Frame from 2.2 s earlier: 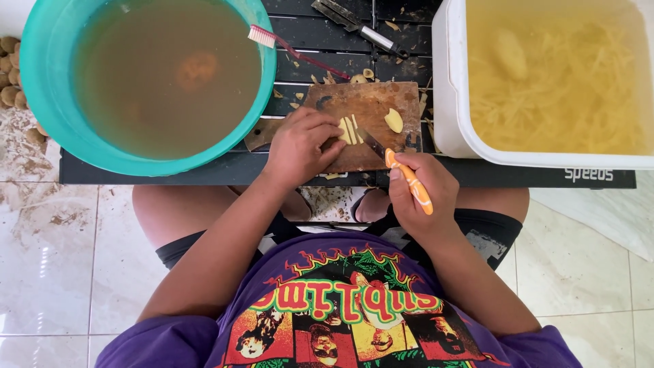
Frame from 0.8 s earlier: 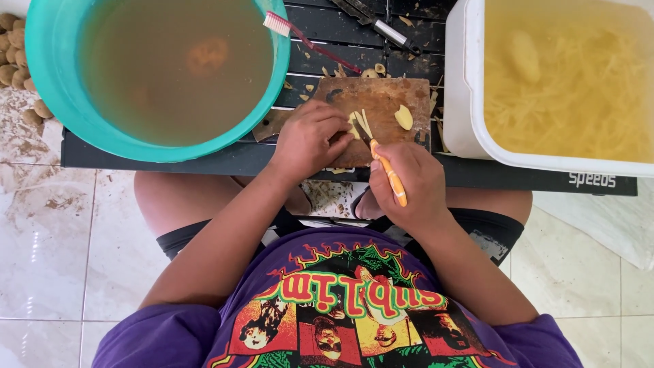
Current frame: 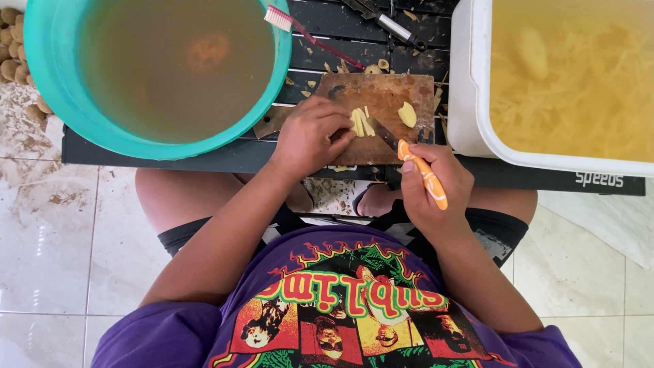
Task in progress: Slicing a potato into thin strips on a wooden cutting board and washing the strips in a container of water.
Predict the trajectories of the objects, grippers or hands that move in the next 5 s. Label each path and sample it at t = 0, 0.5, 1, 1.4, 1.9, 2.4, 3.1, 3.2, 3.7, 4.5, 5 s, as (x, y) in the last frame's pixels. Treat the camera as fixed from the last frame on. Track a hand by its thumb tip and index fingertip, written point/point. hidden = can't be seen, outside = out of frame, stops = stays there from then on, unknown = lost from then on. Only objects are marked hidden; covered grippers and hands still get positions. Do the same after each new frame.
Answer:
knife with orange patterned handle: (409, 157) (405, 157) (393, 151) (378, 143) (379, 155) (398, 173) (420, 156) (429, 151) stops
bunch of thin potato strips: (361, 123) (360, 122) (361, 122) (361, 121) (364, 122) (363, 121) (366, 122) (366, 121) (362, 126) (369, 129) (367, 134)
left hand: (351, 130)/(352, 126) (352, 130)/(352, 126) (352, 130)/(351, 127) (351, 128)/(352, 127) (351, 128)/(350, 128) (351, 128)/(351, 125) (350, 129)/(350, 125) (350, 129)/(350, 125) (350, 129)/(350, 116) (350, 140)/(371, 105) (353, 144)/(386, 97)
right hand: (411, 160)/(412, 148) (408, 161)/(409, 150) (392, 162)/(396, 147) (375, 148)/(379, 134) (375, 164)/(378, 153) (404, 183)/(403, 170) (427, 161)/(430, 151) (438, 158)/(438, 149) (446, 155)/(441, 146) stops

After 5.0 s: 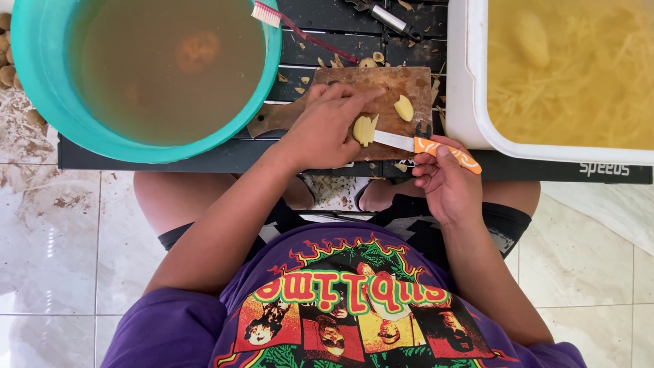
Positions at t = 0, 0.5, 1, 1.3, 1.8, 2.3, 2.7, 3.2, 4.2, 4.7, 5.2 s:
knife with orange patterned handle: (424, 146) (424, 147) (428, 149) (523, 167) outside (557, 100) (457, 161) (398, 143) (377, 152) (370, 159) (361, 160)
bunch of thin potato strips: (364, 130) (365, 131) (367, 133) (455, 123) (561, 32) hidden hidden hidden hidden hidden hidden
small oval potato piece: (404, 107) (404, 107) (404, 107) (404, 107) (406, 111) (380, 101) (358, 119) stops
left hand: (348, 141)/(380, 92) (353, 143)/(393, 93) (340, 127)/(364, 69) (378, 118)/(392, 99) (408, 124)/(407, 110) (381, 105)/(383, 96) (358, 124)/(366, 106) (356, 124)/(355, 119) (358, 126)/(359, 109) (357, 128)/(359, 115) (358, 127)/(359, 117)
right hand: (443, 149)/(435, 136) (442, 149)/(435, 136) (448, 150)/(439, 143) (562, 182)/(546, 163) outside unknown

